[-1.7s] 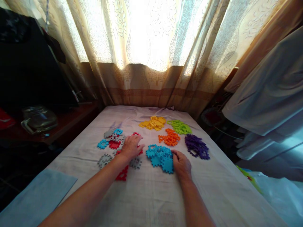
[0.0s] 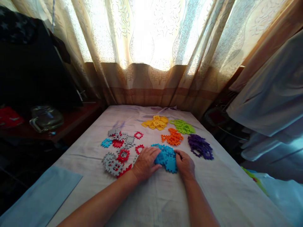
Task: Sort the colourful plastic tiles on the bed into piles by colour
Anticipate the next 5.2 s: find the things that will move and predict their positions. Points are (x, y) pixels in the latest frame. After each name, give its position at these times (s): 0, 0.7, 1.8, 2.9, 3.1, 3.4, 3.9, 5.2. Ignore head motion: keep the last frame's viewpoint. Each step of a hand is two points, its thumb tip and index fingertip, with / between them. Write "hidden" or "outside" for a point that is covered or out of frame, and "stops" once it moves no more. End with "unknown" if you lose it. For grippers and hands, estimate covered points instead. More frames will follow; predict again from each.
blue square tile: (107, 143) (106, 142) (111, 152) hidden hidden hidden hidden hidden
pile of blue tiles: (166, 158) (166, 158) (166, 158) (161, 158) (159, 156) (152, 151) (142, 137) (145, 135)
pile of red and grey tiles: (121, 154) (121, 154) (121, 154) (120, 150) (116, 159) (110, 163) (108, 161) (105, 169)
grey lattice tile: (139, 162) (139, 162) (139, 162) (139, 162) (135, 168) (135, 169) (135, 169) hidden
left hand: (160, 166)/(161, 151) (105, 146)/(103, 139) (108, 152)/(105, 142) (146, 145)/(144, 137) (137, 149)/(137, 141) (128, 154)/(130, 146) (127, 154)/(129, 146) (114, 134)/(114, 129)
right hand: (177, 155)/(173, 151) (177, 154)/(173, 151) (177, 154)/(173, 151) (169, 152)/(169, 146) (158, 162)/(162, 147) (149, 162)/(152, 146) (137, 142)/(142, 133) (119, 191)/(123, 162)

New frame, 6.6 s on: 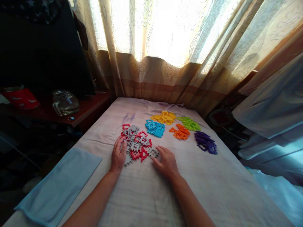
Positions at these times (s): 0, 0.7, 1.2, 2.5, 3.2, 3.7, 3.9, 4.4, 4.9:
grey lattice tile: (153, 153) (162, 149) (150, 153) (155, 137) (171, 146) (172, 147) (172, 147) (172, 147) hidden
grey window tile: hidden hidden hidden (136, 146) (136, 146) (133, 146) (133, 146) (171, 141) (174, 146)
left hand: (124, 142)/(126, 138) (118, 141)/(122, 138) (140, 161)/(142, 151) (122, 141)/(121, 138) stops
right hand: (154, 157)/(155, 148) (164, 153)/(165, 149) (151, 157)/(152, 150) (158, 141)/(154, 138) (170, 149)/(168, 143) (131, 152)/(133, 148) (133, 150)/(134, 151) (176, 138)/(174, 138) (182, 141)/(180, 142)

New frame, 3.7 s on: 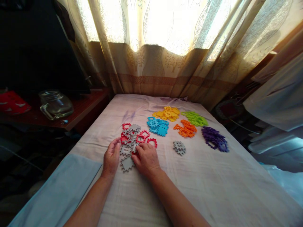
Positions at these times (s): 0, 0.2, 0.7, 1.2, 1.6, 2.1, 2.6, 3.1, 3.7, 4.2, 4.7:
grey window tile: (134, 148) (134, 148) (176, 140) (180, 147) (180, 147) (180, 147) (180, 147) hidden hidden hidden hidden
solid grey square tile: (127, 164) (127, 164) (127, 164) (127, 164) (127, 164) (126, 161) (139, 147) (180, 145) (179, 148) stops
grey cut-out tile: hidden hidden hidden hidden hidden hidden hidden (128, 149) (126, 150) (130, 149) (140, 146)
left hand: (119, 143)/(120, 139) (120, 143)/(121, 138) (121, 143)/(121, 139) (121, 143)/(120, 139) (118, 142)/(120, 139) (117, 143)/(120, 139) (125, 146)/(126, 141) (124, 146)/(124, 140) (127, 149)/(128, 143) (130, 150)/(132, 146) (133, 151)/(134, 148)
right hand: (133, 155)/(134, 151) (134, 153)/(136, 153) (182, 136)/(179, 137) (188, 140)/(186, 140) (144, 151)/(141, 149) (126, 166)/(127, 163) (145, 145)/(140, 144) (182, 139)/(177, 138) (172, 139)/(168, 138) (149, 149)/(145, 146) (145, 148)/(143, 148)

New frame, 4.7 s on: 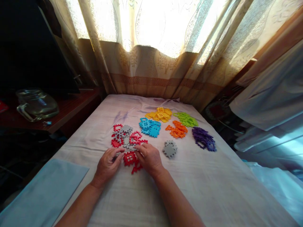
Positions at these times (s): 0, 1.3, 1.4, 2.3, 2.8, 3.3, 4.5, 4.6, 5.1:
grey cut-out tile: (130, 148) (169, 147) (172, 147) hidden hidden hidden hidden hidden hidden
grey open-frame tile: hidden (115, 155) (115, 155) (163, 144) (163, 145) (164, 146) hidden hidden hidden
small grey tile: hidden hidden hidden hidden hidden (130, 149) (132, 150) (132, 151) (170, 136)
solid grey square tile: hidden hidden hidden hidden hidden hidden (133, 157) (132, 156) (129, 149)
left hand: (122, 154)/(124, 151) (121, 157)/(118, 151) (120, 156)/(118, 149) (123, 156)/(124, 149) (125, 149)/(127, 145) (122, 148)/(126, 143) (126, 152)/(128, 148) stops
right hand: (136, 150)/(134, 150) (154, 144)/(152, 145) (142, 150)/(139, 145) (166, 140)/(164, 138) (163, 139)/(162, 138) (144, 150)/(138, 149) (137, 153)/(137, 153) (136, 152)/(137, 153) (173, 135)/(171, 142)

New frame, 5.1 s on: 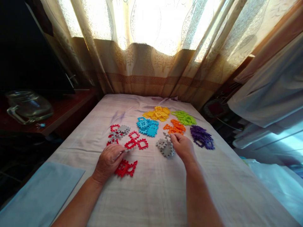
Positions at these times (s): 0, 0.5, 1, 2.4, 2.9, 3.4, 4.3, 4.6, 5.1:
small grey tile: (167, 136) (172, 142) (178, 150) (178, 150) (178, 150) (178, 150) (178, 150) hidden hidden
solid grey square tile: (126, 150) (130, 152) (138, 149) hidden hidden (167, 150) stops
grey triangular tile: hidden (113, 140) (113, 140) (114, 142) (114, 142) (115, 143) (148, 137) (177, 135) (175, 152)
solid red square tile: hidden hidden hidden (111, 146) (111, 148) (113, 149) (120, 150) (118, 149) (117, 149)
left hand: (124, 152)/(126, 150) (124, 153)/(125, 151) (124, 153)/(126, 151) (113, 147)/(112, 138) (112, 147)/(113, 140) (114, 147)/(115, 138) (124, 151)/(125, 141) (121, 149)/(123, 141) (112, 144)/(113, 138)
right hand: (171, 135)/(169, 141) (173, 137)/(170, 137) (143, 147)/(141, 149) (155, 142)/(152, 141) (145, 147)/(143, 147) (137, 152)/(134, 149) (152, 140)/(150, 138) (179, 136)/(178, 136) (179, 142)/(177, 145)

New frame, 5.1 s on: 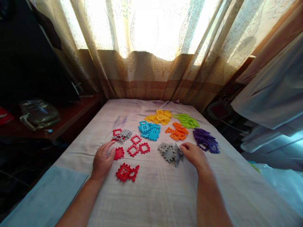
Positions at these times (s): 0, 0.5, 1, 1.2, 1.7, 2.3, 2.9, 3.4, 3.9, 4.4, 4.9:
grey cut-out tile: (119, 137) (117, 138) (139, 149) (143, 150) (162, 143) (164, 148) (164, 148) hidden hidden hidden hidden
red triangular tile: (115, 139) (113, 140) (133, 149) (134, 150) (125, 142) (118, 141) stops
solid grey square tile: (126, 134) (126, 134) (126, 134) (126, 134) (126, 134) (126, 134) (126, 134) (137, 144) (151, 145) (182, 147) (188, 157)
left hand: (114, 148)/(115, 142) (114, 141)/(117, 137) (135, 150)/(135, 142) (138, 152)/(139, 143) (124, 146)/(124, 140) (113, 143)/(114, 141) (125, 137)/(125, 131) (136, 151)/(135, 138) (142, 155)/(140, 140) (120, 142)/(120, 137) (119, 142)/(119, 137)
right hand: (180, 146)/(179, 149) (177, 141)/(175, 141) (148, 150)/(147, 140) (145, 157)/(143, 145) (164, 148)/(162, 139) (182, 146)/(181, 145) (179, 142)/(178, 142) (160, 143)/(157, 140) (158, 144)/(154, 141) (189, 145)/(185, 143) (189, 146)/(186, 148)

